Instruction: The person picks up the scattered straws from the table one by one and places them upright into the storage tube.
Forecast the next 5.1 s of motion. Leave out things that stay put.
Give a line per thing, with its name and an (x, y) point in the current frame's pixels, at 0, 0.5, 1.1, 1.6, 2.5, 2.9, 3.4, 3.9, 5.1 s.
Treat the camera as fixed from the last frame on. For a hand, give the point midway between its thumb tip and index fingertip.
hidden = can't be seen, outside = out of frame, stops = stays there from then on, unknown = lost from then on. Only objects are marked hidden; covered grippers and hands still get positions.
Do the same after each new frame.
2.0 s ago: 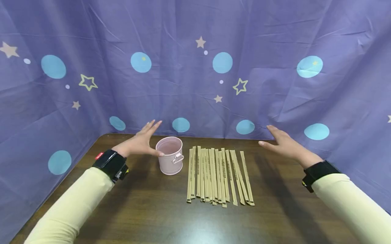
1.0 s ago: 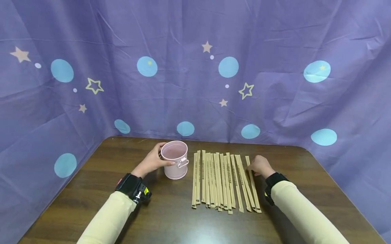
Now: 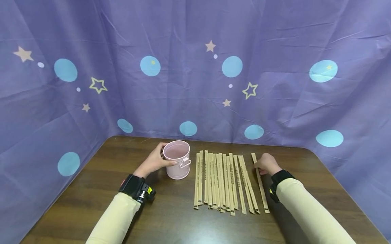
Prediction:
paper-wrapped straw: (260, 182) (255, 151) (244, 118) (216, 109) (190, 131) (189, 138) (188, 142) (181, 142) (181, 142)
right hand: (263, 168) (261, 138) (254, 107) (224, 97) (195, 121) (195, 129) (195, 134) (213, 128) (252, 165)

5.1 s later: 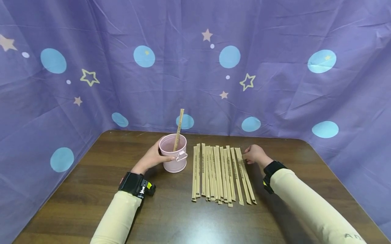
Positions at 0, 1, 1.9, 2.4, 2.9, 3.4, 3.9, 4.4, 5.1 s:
paper-wrapped straw: (246, 176) (248, 174) (248, 144) (239, 123) (221, 112) (202, 106) (187, 116) (182, 132) (180, 136)
right hand: (249, 158) (250, 160) (255, 130) (247, 112) (228, 101) (209, 95) (194, 106) (188, 124) (189, 129)

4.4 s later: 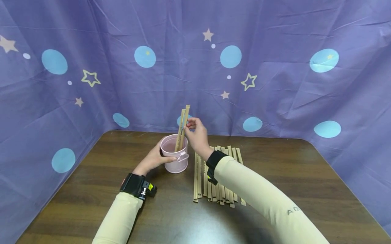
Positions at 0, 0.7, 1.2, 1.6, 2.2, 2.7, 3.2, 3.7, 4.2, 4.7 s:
paper-wrapped straw: (240, 157) (240, 157) (240, 157) (240, 157) (245, 177) (245, 176) (247, 177) (250, 157) (252, 127) (243, 113)
right hand: (189, 124) (190, 129) (210, 125) (230, 132) (245, 156) (246, 160) (247, 161) (253, 140) (260, 113) (251, 99)

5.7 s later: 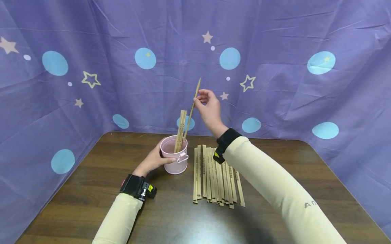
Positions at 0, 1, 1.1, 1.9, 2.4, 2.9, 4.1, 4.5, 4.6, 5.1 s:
paper-wrapped straw: (192, 110) (185, 135) stops
paper-wrapped straw: (238, 178) (238, 178) (238, 178) (238, 178) (238, 178) (238, 178) (239, 178) (240, 174) (241, 169) (239, 133)
right hand: (200, 95) (192, 124) (191, 125) (213, 119) (233, 132) (241, 150) (241, 165) (242, 159) (242, 154) (247, 120)

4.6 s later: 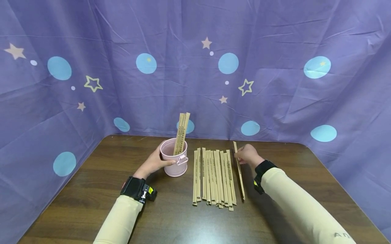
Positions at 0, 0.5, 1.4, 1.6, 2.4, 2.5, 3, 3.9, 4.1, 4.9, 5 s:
paper-wrapped straw: (239, 171) (238, 136) (210, 109) (202, 110) (188, 137) (186, 138) stops
right hand: (241, 157) (245, 122) (218, 97) (210, 100) (194, 129) (193, 131) (207, 131) (235, 160) stops

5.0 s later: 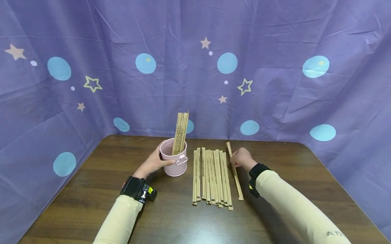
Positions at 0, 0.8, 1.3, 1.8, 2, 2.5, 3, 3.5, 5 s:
paper-wrapped straw: (235, 171) (242, 127) (223, 116) (192, 110) (187, 115) (184, 131) (184, 139) stops
right hand: (236, 161) (248, 117) (228, 106) (197, 101) (192, 106) (190, 125) (192, 132) (217, 138) (233, 166)

